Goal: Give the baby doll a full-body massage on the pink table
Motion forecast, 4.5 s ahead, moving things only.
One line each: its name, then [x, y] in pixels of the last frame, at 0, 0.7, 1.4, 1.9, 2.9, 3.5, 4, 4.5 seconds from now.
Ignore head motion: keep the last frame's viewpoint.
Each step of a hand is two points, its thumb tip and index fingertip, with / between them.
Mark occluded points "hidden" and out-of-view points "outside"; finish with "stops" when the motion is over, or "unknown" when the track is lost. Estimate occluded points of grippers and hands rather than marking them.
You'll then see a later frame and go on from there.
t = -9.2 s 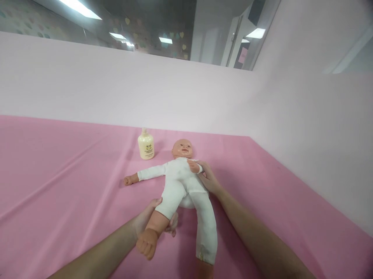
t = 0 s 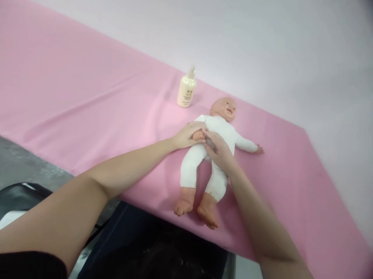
left hand: [208, 143]/[209, 133] [204, 142]/[208, 135] [205, 142]/[207, 134] [204, 139]/[205, 137] [205, 139]/[205, 138] [205, 139]/[200, 141] stops

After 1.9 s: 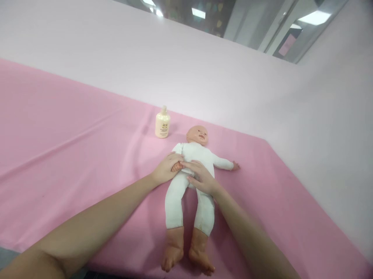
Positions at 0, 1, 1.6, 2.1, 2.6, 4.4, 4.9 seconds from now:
baby doll in white outfit: [195, 167] [195, 167] [194, 167] [197, 170] [194, 170] [197, 174] [198, 177]
left hand: [184, 167]/[185, 165] [184, 167]/[185, 166] [185, 167]/[181, 170] [185, 167]/[181, 170] [185, 168]/[182, 170] [165, 188]/[162, 177] outside

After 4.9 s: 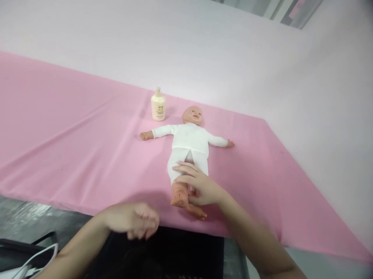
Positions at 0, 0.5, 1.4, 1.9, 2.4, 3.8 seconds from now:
left hand: [155, 223]/[146, 224] [137, 240]/[126, 253] unknown

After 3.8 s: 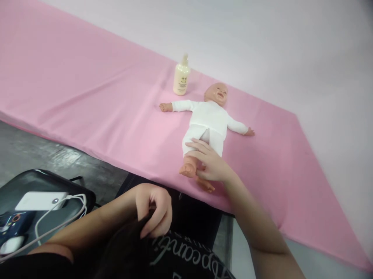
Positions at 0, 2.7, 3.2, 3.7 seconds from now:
baby doll in white outfit: [208, 126] [216, 122] [218, 118] [216, 118]
right hand: [197, 169]/[186, 157] [198, 167]/[188, 155] [196, 163]/[191, 148] [192, 158]/[190, 149]

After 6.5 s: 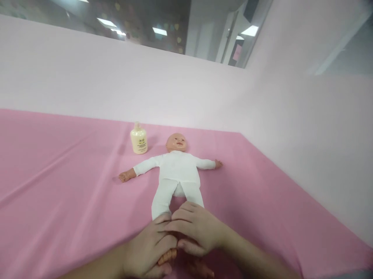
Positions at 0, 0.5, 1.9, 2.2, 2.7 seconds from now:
left hand: [171, 275]/[178, 253] [180, 265]/[181, 246] [169, 235]/[182, 215] [172, 263]/[184, 217] [175, 231]/[184, 214]
right hand: [174, 253]/[165, 231] [174, 244]/[163, 225] outside/[168, 244] [179, 276]/[169, 245] [180, 276]/[166, 241]

